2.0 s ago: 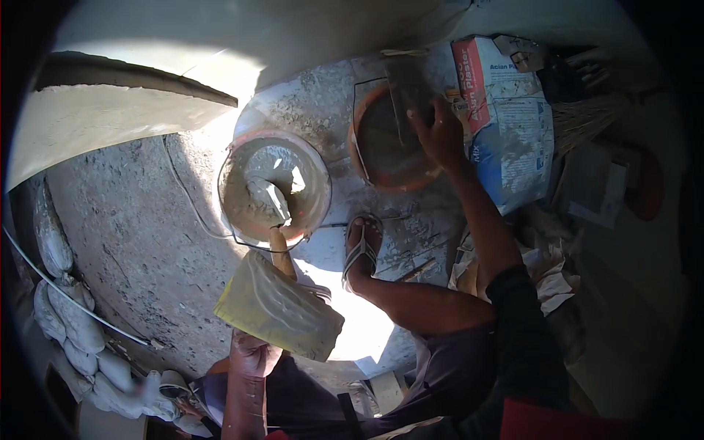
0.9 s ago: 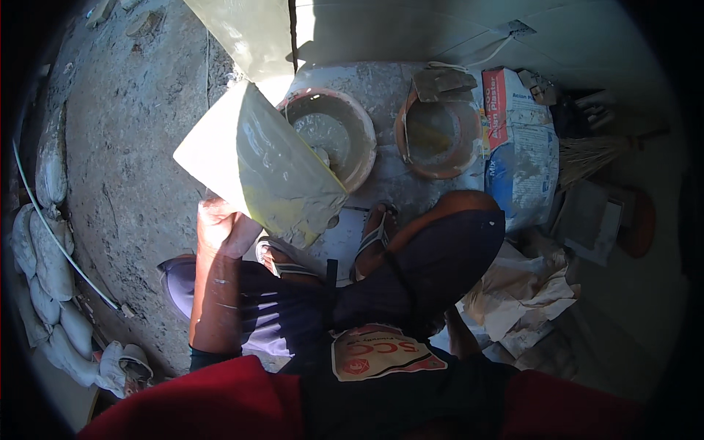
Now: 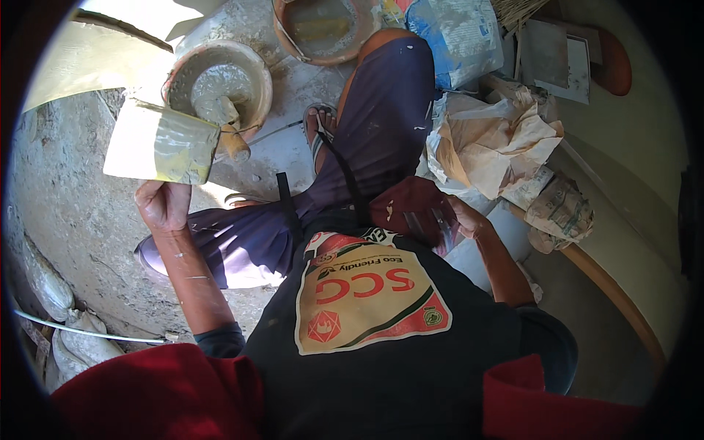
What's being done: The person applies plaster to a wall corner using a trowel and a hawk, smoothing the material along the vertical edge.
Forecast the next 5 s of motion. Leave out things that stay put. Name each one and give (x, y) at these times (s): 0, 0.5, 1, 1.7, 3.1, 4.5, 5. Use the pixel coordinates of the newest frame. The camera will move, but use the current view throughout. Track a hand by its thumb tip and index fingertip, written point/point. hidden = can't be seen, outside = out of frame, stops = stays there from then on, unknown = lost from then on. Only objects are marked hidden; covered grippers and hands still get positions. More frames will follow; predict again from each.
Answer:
yellow plastering float (hawk): (162, 143) (138, 174) (136, 147) (130, 149) (99, 181) (117, 204) (123, 179)
pointed trowel with wooden handle: (227, 121) (227, 121) (227, 121) (227, 121) (227, 121) (227, 121) (235, 92)
left hand: (156, 178)/(153, 136) (134, 209)/(130, 178) (130, 191)/(129, 151) (128, 187)/(122, 149) (124, 201)/(107, 187) (127, 228)/(111, 195) (130, 205)/(115, 170)
right hand: (440, 188)/(422, 193) (431, 175)/(430, 173) (417, 216)/(411, 201) (415, 211)/(413, 197) (279, 21)/(293, 13) (211, 92)/(220, 89) (248, 107)/(253, 98)

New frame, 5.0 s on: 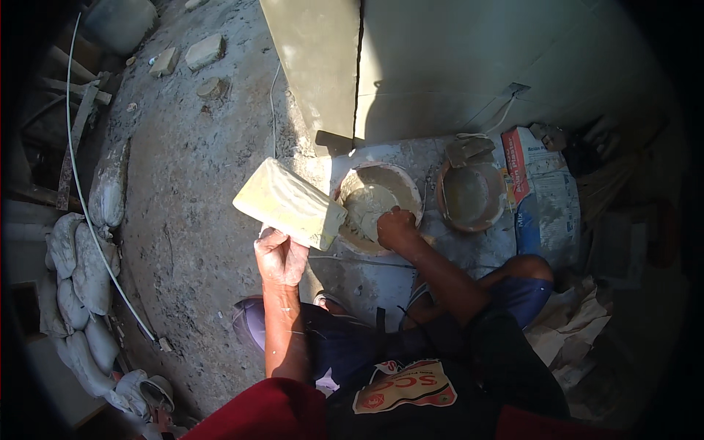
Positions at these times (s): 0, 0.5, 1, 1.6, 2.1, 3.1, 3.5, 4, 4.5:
yellow plastering float (hawk): (289, 203) (293, 196) (350, 128) (282, 83) (325, 112) (339, 103) (347, 104) (343, 102) (330, 125)
pointed trowel with wooden handle: (380, 214) (419, 190) (429, 127) outside outside hidden (359, 21) (348, 39) outside
left hand: (283, 225)/(285, 192) (292, 212)/(294, 181) (334, 126)/(355, 101) (286, 105)/(291, 70) (325, 121)/(322, 94) (340, 118)/(312, 99) (343, 116)/(313, 107) (343, 116)/(314, 104) (331, 137)/(307, 124)
right hand: (383, 233)/(389, 228) (445, 205)/(451, 198) (441, 171)/(453, 145) (473, 31)/(466, 20) (437, 41)/(446, 39) outside (417, 48)/(434, 47) (403, 62)/(423, 71) (419, 11)/(436, 30)

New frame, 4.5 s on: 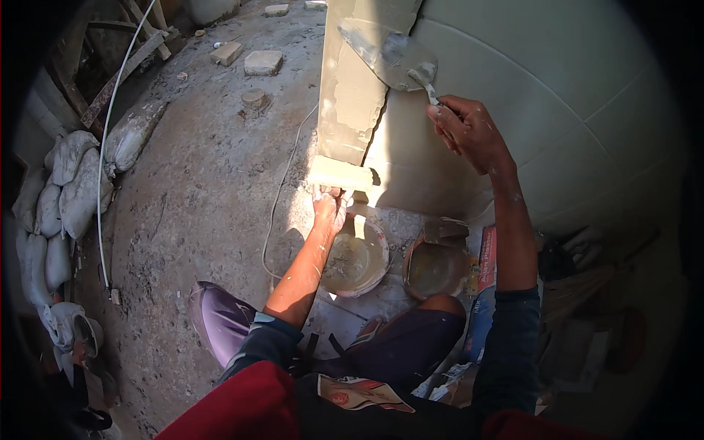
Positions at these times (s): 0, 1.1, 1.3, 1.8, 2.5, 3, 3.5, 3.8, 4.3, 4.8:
yellow plastering float (hawk): (341, 174) (339, 178) (334, 193) (321, 193) (333, 195) (301, 223) (312, 251) (309, 249) (285, 251) (314, 236)
pointed trowel with wooden handle: (401, 63) (381, 159) (371, 119) (367, 161) (371, 154) (368, 178) (367, 235) (341, 241) (344, 267) (358, 243)
left hand: (338, 184)/(324, 166) (339, 186)/(341, 166) (333, 200)/(332, 179) (319, 199)/(318, 179) (329, 203)/(327, 183) (299, 230)/(298, 214) (308, 249)/(312, 237) (303, 252)/(307, 238) (278, 255)/(284, 243) (310, 245)/(314, 228)
right hand: (433, 108)/(443, 125) (411, 196)/(417, 183) (402, 152)/(409, 149) (389, 188)/(396, 184) (397, 186)/(403, 174) (389, 200)/(394, 199) (390, 252)/(394, 249) (370, 265)/(375, 265) (368, 275)/(376, 285) (384, 264)/(393, 270)

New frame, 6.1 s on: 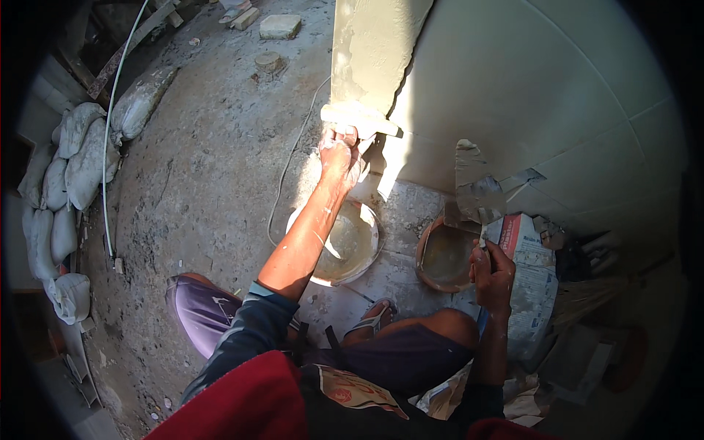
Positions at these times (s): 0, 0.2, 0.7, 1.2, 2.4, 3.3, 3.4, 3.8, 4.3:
yellow plastering float (hawk): (359, 119) (362, 82) (334, 24) outside (366, 132) (360, 133) (361, 134) (354, 134) (360, 137)
pointed trowel with wooden handle: (480, 196) (476, 197) (467, 175) (404, 115) hidden hidden hidden hidden hidden
left hand: (354, 125)/(350, 115) (351, 90)/(351, 86) unknown
right hand: (477, 248)/(476, 239) (474, 247)/(472, 240) (468, 229)/(465, 224) (436, 162)/(443, 148) unknown

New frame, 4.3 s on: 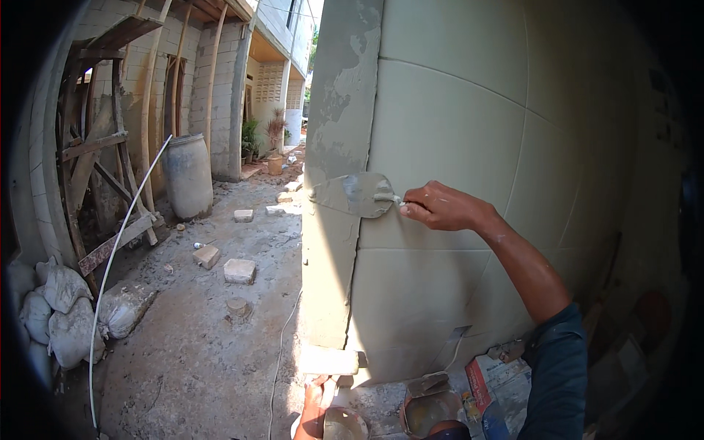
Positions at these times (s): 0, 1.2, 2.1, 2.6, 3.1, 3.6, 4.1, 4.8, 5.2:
yellow plastering float (hawk): (329, 361) (327, 366) (323, 344) (322, 156) (296, 199) (271, 242) (302, 318) (314, 342) (300, 388)
pointed trowel with wooden handle: (365, 195) (370, 203) (435, 271) (453, 313) (419, 311) (406, 324) (415, 294) (414, 308) (410, 330)
left hand: (328, 371)/(326, 358) (325, 374)/(318, 361) (321, 348)/(317, 340) (319, 154)/(311, 153) outside (271, 262)/(268, 237) (304, 332)/(299, 313) (314, 358)/(307, 339) (300, 399)/(295, 384)
right hand: (406, 203)/(426, 210) (391, 213)/(405, 233) (449, 313)/(444, 311) (462, 345)/(457, 350) (430, 343)/(426, 346) (423, 358)/(415, 359) (429, 333)/(419, 333) (431, 352)/(420, 348) (434, 363)/(425, 363)

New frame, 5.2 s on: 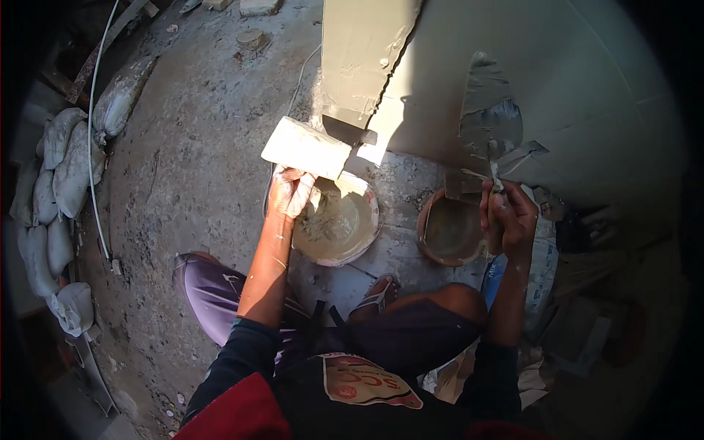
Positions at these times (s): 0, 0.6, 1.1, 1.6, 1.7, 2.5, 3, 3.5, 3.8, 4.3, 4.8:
yellow plastering float (hawk): (306, 147) (140, 182) (159, 175) (163, 171) (162, 169) (231, 164) (327, 159) (338, 143) (315, 116) (310, 164) (336, 147)
pointed trowel with wooden handle: (491, 121) (408, 195) (311, 164) (268, 100) (263, 106) (365, 145) (405, 116) (449, 141) (426, 147) (356, 145) (410, 122)
plaster-coated bucket with wire handle: (332, 219) (332, 219) (321, 222) (253, 167) (244, 160) (252, 137) stops
left hand: (302, 164)/(300, 141) (144, 212)/(135, 172) (161, 202)/(151, 170) (162, 196)/(156, 165) (164, 192)/(159, 162) (224, 189)/(223, 159) (327, 170)/(324, 150) (338, 146)/(325, 136) (315, 131)/(299, 110) (308, 176)/(303, 159) (336, 156)/(326, 144)
right hand: (501, 192)/(488, 181) (400, 227)/(399, 229) (330, 201)/(333, 208) (256, 115)/(257, 124) (248, 125)/(250, 131) (391, 168)/(396, 161) (423, 163)/(430, 150) (446, 193)/(453, 181) (435, 188)/(442, 178) (380, 169)/(384, 163) (419, 174)/(426, 162)

